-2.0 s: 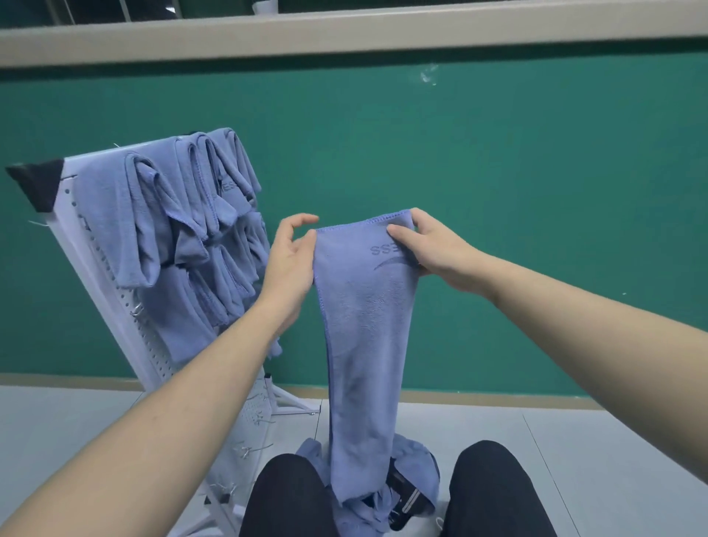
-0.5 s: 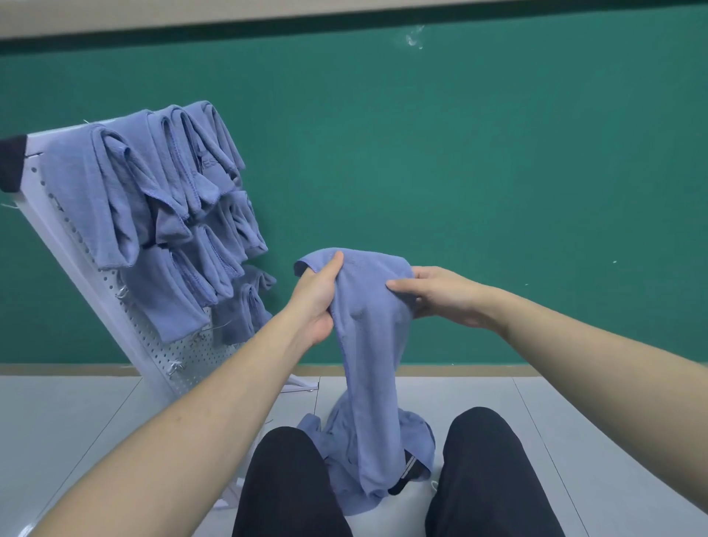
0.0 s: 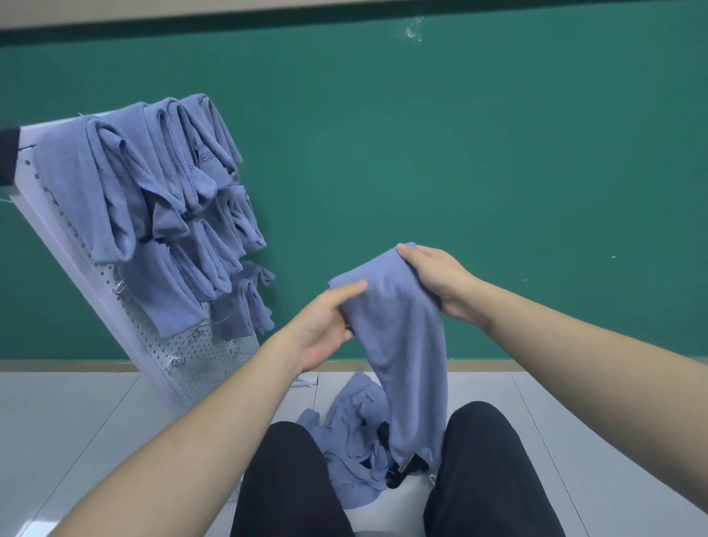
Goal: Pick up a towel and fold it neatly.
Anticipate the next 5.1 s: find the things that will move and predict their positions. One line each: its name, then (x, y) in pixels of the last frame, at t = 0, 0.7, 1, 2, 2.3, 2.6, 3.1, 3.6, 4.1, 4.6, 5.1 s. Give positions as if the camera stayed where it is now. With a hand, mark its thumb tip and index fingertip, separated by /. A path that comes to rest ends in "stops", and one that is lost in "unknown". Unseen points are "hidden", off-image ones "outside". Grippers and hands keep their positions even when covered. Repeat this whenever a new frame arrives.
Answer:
blue towel: (404, 338) (361, 330) (396, 354) (386, 344) (397, 333) (384, 346) (381, 346) (382, 365) (382, 336) (386, 359) (376, 348)
left hand: (367, 285)/(379, 283) (337, 262)/(345, 263) (359, 280)/(364, 302) (353, 291)/(355, 288) (362, 303)/(368, 306) (356, 284)/(352, 286) (353, 306)/(352, 283) (356, 313)/(354, 314) (353, 277)/(351, 282) (353, 276)/(348, 277) (365, 297)/(350, 310)
right hand: (397, 249)/(389, 267) (392, 280)/(390, 292) (397, 263)/(384, 274) (391, 281)/(384, 285) (398, 277)/(392, 279) (403, 273)/(403, 281) (407, 287)/(399, 273) (408, 301)/(405, 298) (412, 268)/(407, 273) (385, 290)/(403, 281) (388, 285)/(412, 292)

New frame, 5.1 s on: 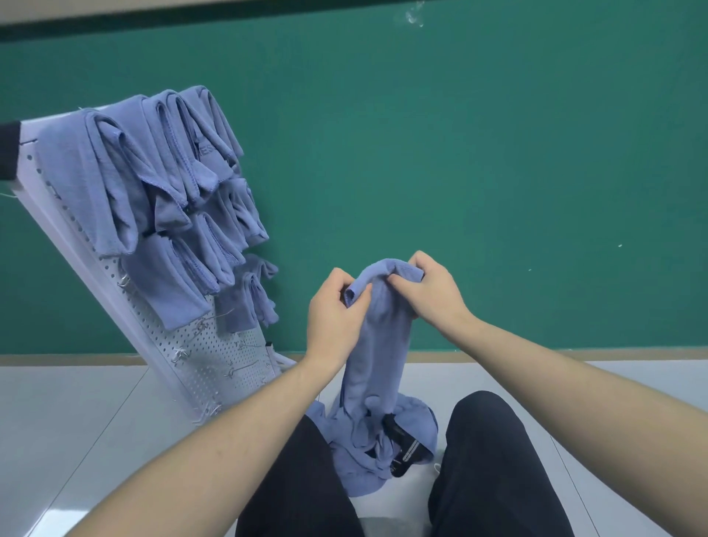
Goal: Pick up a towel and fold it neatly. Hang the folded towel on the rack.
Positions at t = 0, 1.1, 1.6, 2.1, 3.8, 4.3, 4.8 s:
blue towel: (378, 338) (361, 332) (350, 347) (327, 348) (241, 333) (235, 334) (234, 340)
left hand: (366, 287)/(351, 300) (338, 270)/(346, 266) (281, 301)/(300, 296) (277, 326)/(272, 311) unknown
right hand: (389, 275)/(414, 282) (371, 277)/(367, 264) (343, 331)/(345, 332) (305, 332)/(311, 314) (232, 298)/(226, 314) (245, 332)/(236, 320) (245, 326)/(231, 325)

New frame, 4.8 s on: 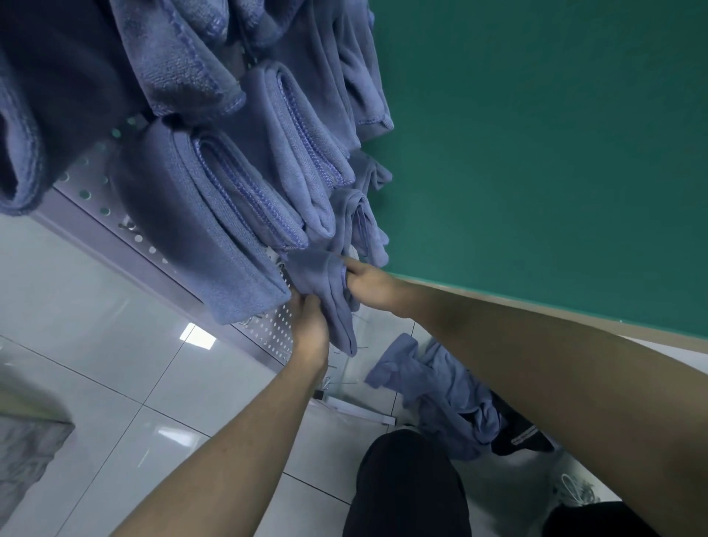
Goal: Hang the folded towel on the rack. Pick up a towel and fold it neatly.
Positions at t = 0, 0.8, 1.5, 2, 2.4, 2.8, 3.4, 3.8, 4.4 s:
blue towel: (426, 387) (426, 387) (426, 387) (426, 398) (451, 379) (474, 367) (515, 349) (514, 356) (500, 337)
left hand: (313, 290)/(318, 284) (433, 334)/(430, 341) (439, 369)/(436, 361) (426, 378)/(427, 376) (448, 359)/(447, 357) (497, 324)/(491, 325) (518, 325)/(508, 323) (473, 292)/(474, 294) (510, 320)/(508, 308)
right hand: (343, 274)/(324, 266) (503, 323)/(486, 324) (476, 357)/(468, 355) (471, 369)/(461, 370) (475, 343)/(466, 342) (496, 333)/(494, 335) (542, 304)/(536, 309) (538, 347)/(531, 346) (507, 300)/(495, 305)

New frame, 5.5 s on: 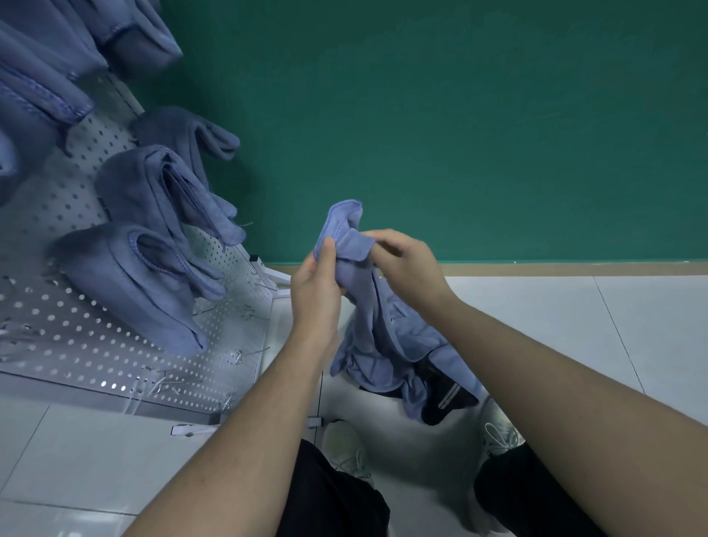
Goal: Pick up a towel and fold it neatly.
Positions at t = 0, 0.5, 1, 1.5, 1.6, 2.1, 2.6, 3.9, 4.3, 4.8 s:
blue towel: (360, 282) (365, 295) (368, 306) (369, 305) (371, 310) (364, 290) (385, 240) (503, 396) hidden hidden
left hand: (330, 240)/(349, 242) (323, 256)/(330, 256) (345, 248)/(358, 254) (343, 248)/(348, 234) (347, 249)/(355, 238) (330, 234)/(345, 232) (315, 132)/(327, 142) unknown
right hand: (361, 249)/(353, 239) (383, 233)/(384, 244) (355, 249)/(359, 252) (357, 252)/(361, 254) (356, 255)/(353, 256) (372, 254)/(369, 212) (396, 197)/(426, 183) unknown

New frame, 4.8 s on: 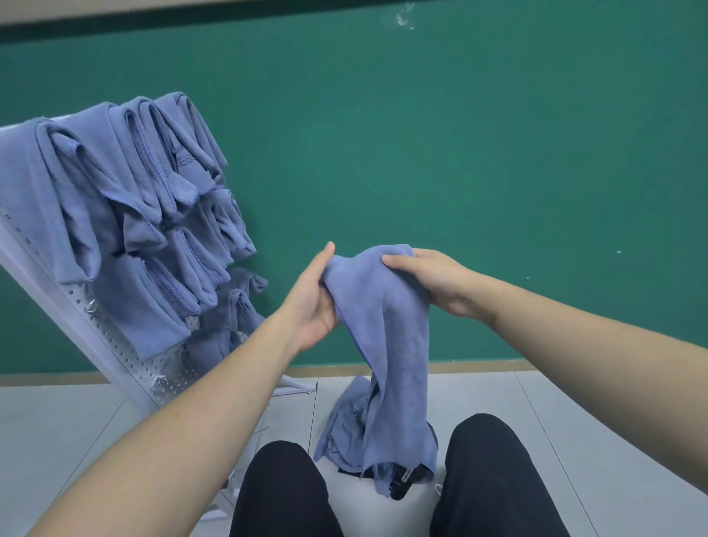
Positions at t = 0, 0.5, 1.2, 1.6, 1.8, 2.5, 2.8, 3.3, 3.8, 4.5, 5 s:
blue towel: (393, 338) (388, 344) (394, 350) (361, 331) (374, 344) (385, 351) (383, 357) (382, 372) (382, 335) (376, 359) (375, 354)
left hand: (337, 246)/(366, 265) (352, 273)/(362, 281) (362, 291)/(370, 292) (353, 279)/(362, 281) (347, 290)/(350, 281) (358, 303)/(360, 294) (355, 321)/(358, 300) (348, 329)/(357, 331) (345, 278)/(350, 287) (355, 294)/(335, 311) (350, 295)/(342, 304)
right hand: (383, 261)/(375, 265) (377, 265)/(373, 282) (392, 263)/(392, 274) (395, 304)/(395, 304) (402, 285)/(408, 289) (404, 287)/(395, 278) (405, 309)/(395, 287) (409, 325)/(411, 315) (410, 263)/(394, 277) (383, 295)/(388, 288) (380, 287)/(403, 297)

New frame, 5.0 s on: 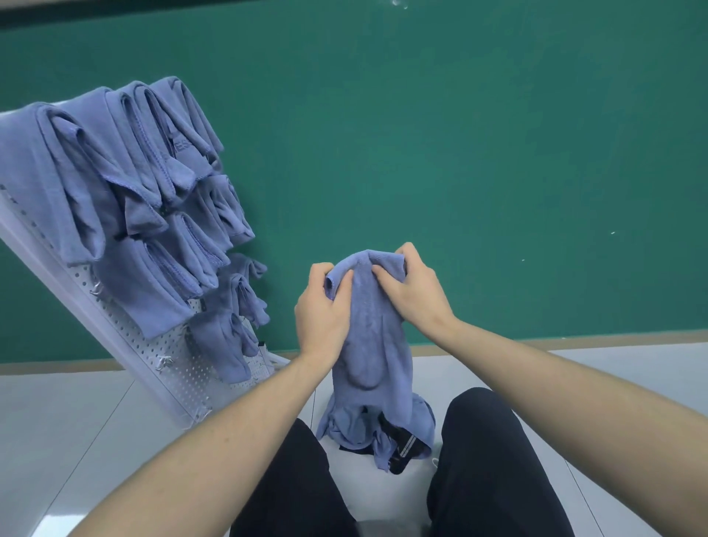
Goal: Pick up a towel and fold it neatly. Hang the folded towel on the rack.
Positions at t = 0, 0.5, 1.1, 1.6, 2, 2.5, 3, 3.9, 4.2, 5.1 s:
blue towel: (371, 330) (365, 319) (362, 316) (366, 345) (349, 345) (294, 366) (223, 348) (206, 352) (205, 357) (200, 358)
left hand: (346, 274)/(338, 283) (358, 271)/(358, 272) (342, 263)/(350, 262) (302, 286)/(314, 288) (288, 335)/(290, 333) (270, 344)/(269, 352) (184, 336)/(200, 339) (172, 335)/(176, 334) (171, 335)/(179, 342) (198, 365)/(192, 375)
right hand: (376, 266)/(398, 275) (363, 265)/(373, 271) (370, 277)/(375, 258) (353, 326)/(359, 328) (341, 326)/(340, 311) (270, 354)/(274, 331) (213, 328)/(222, 330) (190, 310)/(192, 322) (181, 324)/(185, 342) (200, 361)/(209, 357)

